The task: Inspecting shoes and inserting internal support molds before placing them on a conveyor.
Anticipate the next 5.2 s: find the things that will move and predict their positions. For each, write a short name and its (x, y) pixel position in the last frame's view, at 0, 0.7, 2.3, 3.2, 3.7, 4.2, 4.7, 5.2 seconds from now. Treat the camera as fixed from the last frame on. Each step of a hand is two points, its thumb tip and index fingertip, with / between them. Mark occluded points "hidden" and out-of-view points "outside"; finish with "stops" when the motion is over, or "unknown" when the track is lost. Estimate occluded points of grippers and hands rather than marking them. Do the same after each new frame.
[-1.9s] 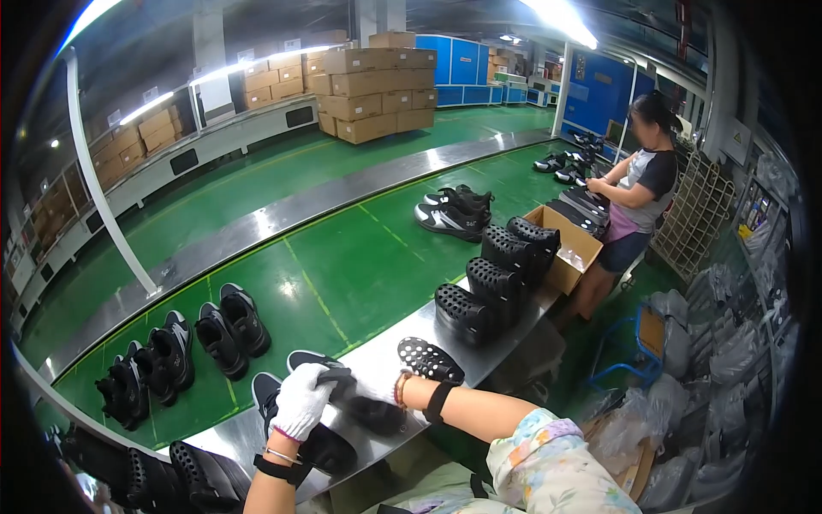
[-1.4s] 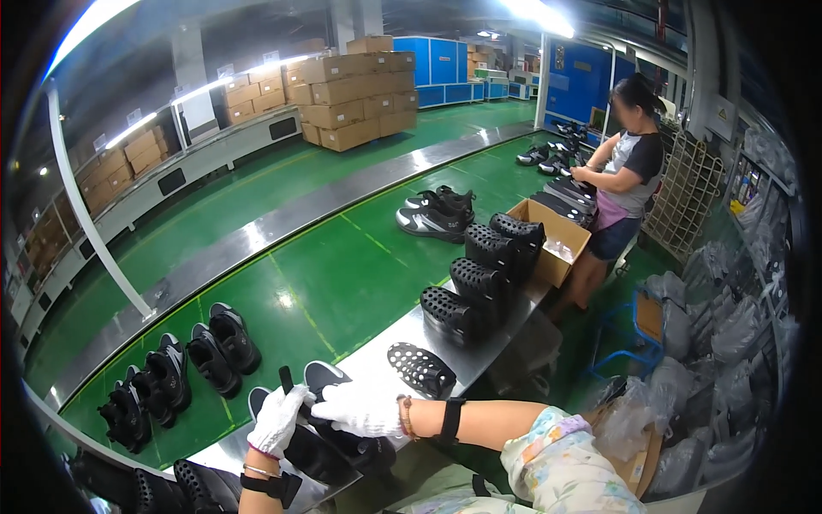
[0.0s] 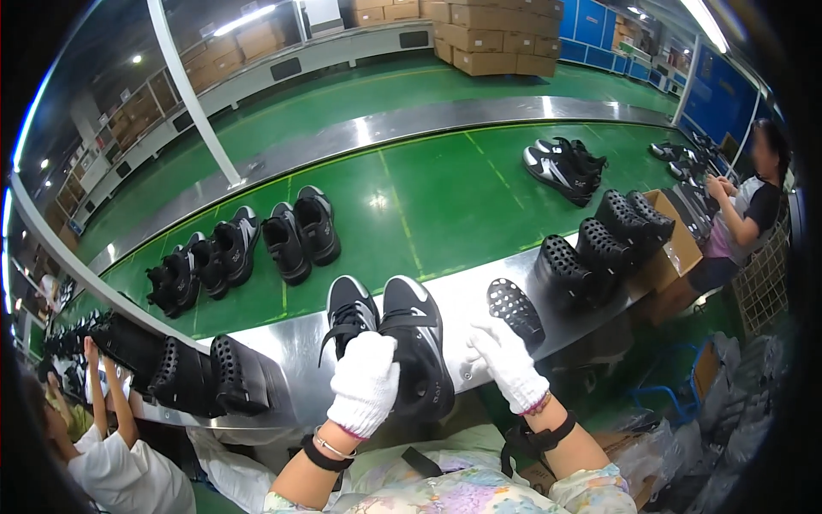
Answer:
black and grey sneaker (left foot): (351, 321) (351, 321) (351, 321) (351, 321) (363, 344) (349, 344) (338, 343) (334, 347)
black and grey sneaker (right foot): (415, 347) (423, 350) (407, 311) stops
black perforated shoe mold: hidden hidden (228, 377) (260, 389) (424, 361) (382, 400) hidden hidden
left hand: (395, 365)/(394, 345) (392, 362)/(390, 346) (272, 407)/(221, 395) (245, 402)/(243, 380) (369, 372)/(355, 332) (353, 362)/(347, 346) (350, 360)/(344, 343) (339, 379)/(328, 356)
right hand: (473, 333)/(468, 327) (447, 358)/(439, 363) (242, 395)/(235, 375) (287, 432)/(291, 371) (446, 387)/(451, 347) (400, 400)/(417, 374) (365, 383)/(379, 332) (374, 350)/(373, 331)

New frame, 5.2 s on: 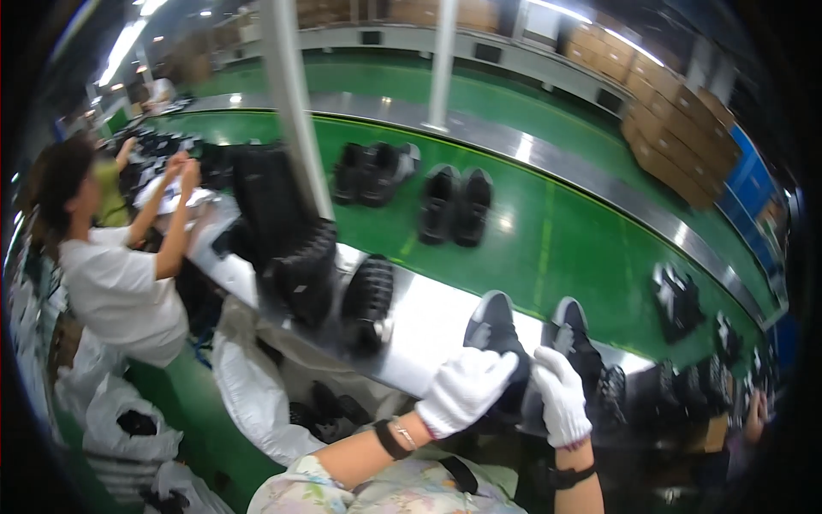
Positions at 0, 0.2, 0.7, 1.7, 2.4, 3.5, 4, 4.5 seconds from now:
black and grey sneaker (left foot): (497, 344) (494, 349) (493, 361) (499, 265) (480, 225) stops
black and grey sneaker (right foot): (577, 344) (577, 344) (577, 344) (546, 259) (534, 235) stops
black and grey sneaker (left foot): (670, 306) (670, 306) (670, 306) (670, 306) (657, 307) (519, 357) (517, 344) (530, 330)
black and grey sneaker (right foot): (686, 297) (686, 297) (686, 297) (686, 297) (673, 296) (585, 363) stops
black perforated shoe mold: (613, 394) (613, 394) (613, 394) (613, 394) (613, 394) (628, 396) (603, 402) (535, 396)
left hand: (499, 378)/(513, 355) (496, 386)/(503, 363) (463, 367)/(467, 358) (495, 258)/(482, 247) (368, 216)/(390, 189) (471, 374)/(470, 355) (515, 417)/(529, 391) (555, 390)/(553, 350)
right hand: (535, 369)/(537, 351) (522, 360)/(519, 347) (521, 361)/(517, 348) (534, 292)/(542, 282) (684, 313)/(691, 300) (640, 358)/(637, 348) (623, 431)/(622, 418) (557, 453)/(572, 422)

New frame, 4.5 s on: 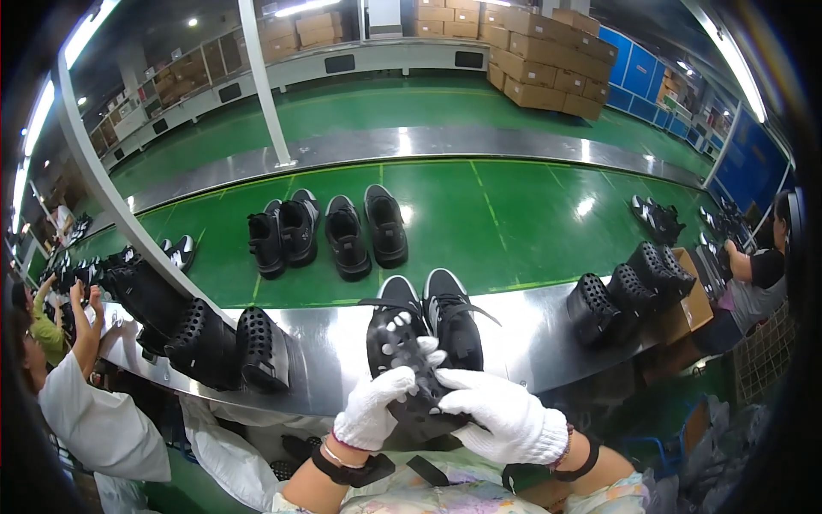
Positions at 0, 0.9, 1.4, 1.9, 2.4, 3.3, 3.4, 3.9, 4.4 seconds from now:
black and grey sneaker (left foot): (392, 308) (392, 308) (392, 308) (392, 308) (392, 308) (392, 335) (384, 339) stops
black and grey sneaker (right foot): (453, 321) (452, 322) (454, 338) (458, 333) (451, 349) (454, 333) (457, 331) (419, 329) (419, 329)
black perforated shoe mold: (414, 379) (507, 369) hidden hidden hidden hidden hidden hidden hidden
black perforated shoe mold: hidden hidden hidden hidden hidden (250, 351) (250, 351) (249, 350) (226, 380)
left hand: (406, 372)/(408, 330) (447, 328)/(442, 328) (468, 328)/(466, 319) (474, 352)/(472, 346) (432, 363)/(437, 347) (416, 393)/(412, 375) (353, 395)/(339, 377) (291, 382)/(240, 360) (222, 396)/(225, 374)
right hand: (452, 430)/(439, 397) (529, 396)/(535, 365) (460, 353)/(472, 326) (456, 345)/(465, 338) (480, 328)/(472, 329) (477, 336)/(476, 317) (487, 332)/(486, 312) (266, 382)/(263, 357) (289, 426)/(269, 399)

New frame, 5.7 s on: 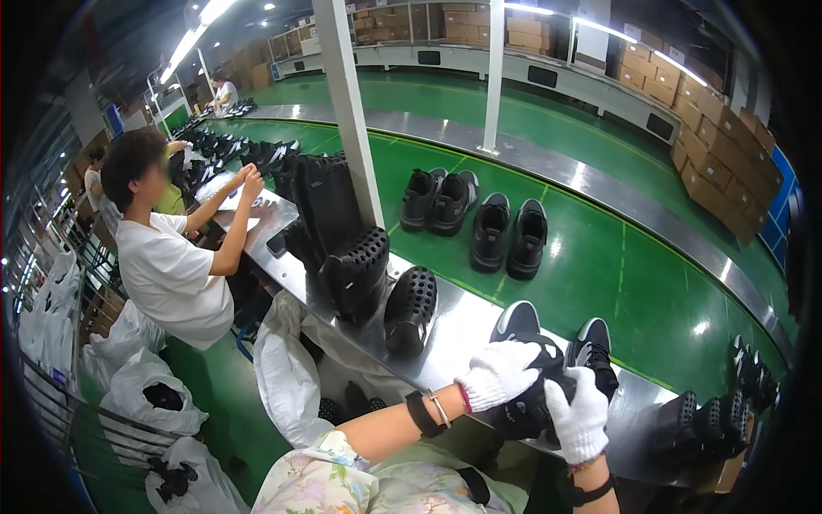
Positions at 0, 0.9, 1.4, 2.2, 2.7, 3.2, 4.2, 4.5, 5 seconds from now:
black and grey sneaker (left foot): (521, 357) (512, 360) (509, 354) (513, 358) (509, 359) (507, 358) (509, 365) (507, 369) (552, 363)
left hand: (532, 368)/(537, 353) (528, 380)/(537, 367) (537, 376)/(549, 349) (514, 387)/(522, 356) (506, 392)/(521, 364) (508, 391)/(528, 372) (473, 398)/(482, 376) (458, 390)/(454, 370) (552, 380)/(541, 353)
right hand: (547, 385)/(571, 370) (518, 384)/(542, 359) (556, 359)/(554, 348) (544, 360)/(540, 358) (537, 369)/(533, 359) (540, 367)/(535, 356) (532, 371)/(531, 359) (582, 396)/(586, 380) (550, 437)/(567, 397)

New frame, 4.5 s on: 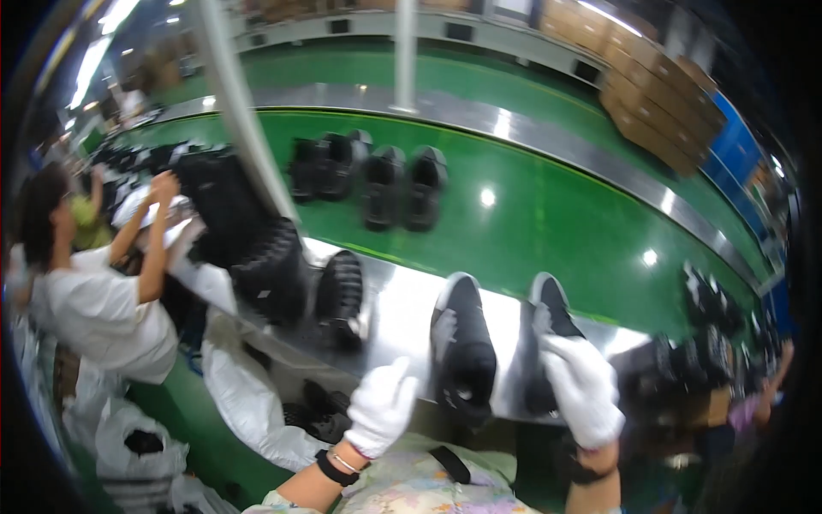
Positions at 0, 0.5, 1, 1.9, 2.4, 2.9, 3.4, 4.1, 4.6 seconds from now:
black and grey sneaker (left foot): (462, 347) (510, 329) (480, 278) (462, 196) stops
black and grey sneaker (right foot): (554, 329) (555, 324) (526, 258) (495, 196) stops
left hand: (414, 380)/(405, 360) (514, 346)/(495, 319) (437, 381)/(436, 364) (430, 374)/(430, 363) (421, 365)/(418, 351) (422, 360)/(419, 347) (426, 359)/(421, 354) stops
right hand: (552, 366)/(553, 348) (525, 411)/(534, 366) (504, 327)/(513, 310) (487, 332)/(496, 322) (534, 390)/(545, 375) (534, 389)/(544, 375) (539, 388)/(549, 374) stops

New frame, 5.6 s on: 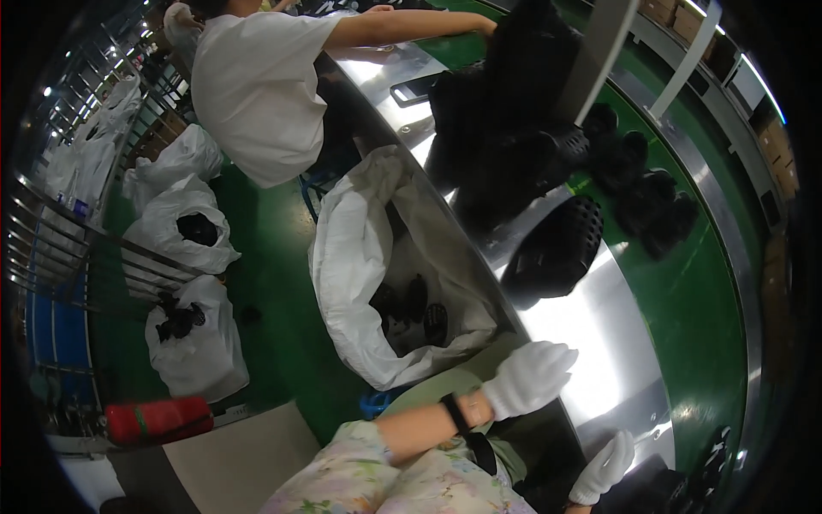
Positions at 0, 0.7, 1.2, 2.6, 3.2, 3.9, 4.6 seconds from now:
white woven sack of molds: (385, 270) (379, 260) (336, 253) (351, 300) (337, 288) (311, 275) (388, 292)
left hand: (560, 365)/(560, 356) (340, 340)/(344, 340) (262, 361)/(264, 317) (385, 311)/(391, 300) (274, 331)/(268, 309) (214, 337)/(207, 314) (404, 286)/(384, 231)
right hand: (615, 442)/(621, 432) (445, 380)/(446, 350) (390, 343)/(383, 338) (377, 447)/(364, 433) (413, 367)/(420, 355) (346, 318)/(335, 298) (369, 429)/(373, 425)

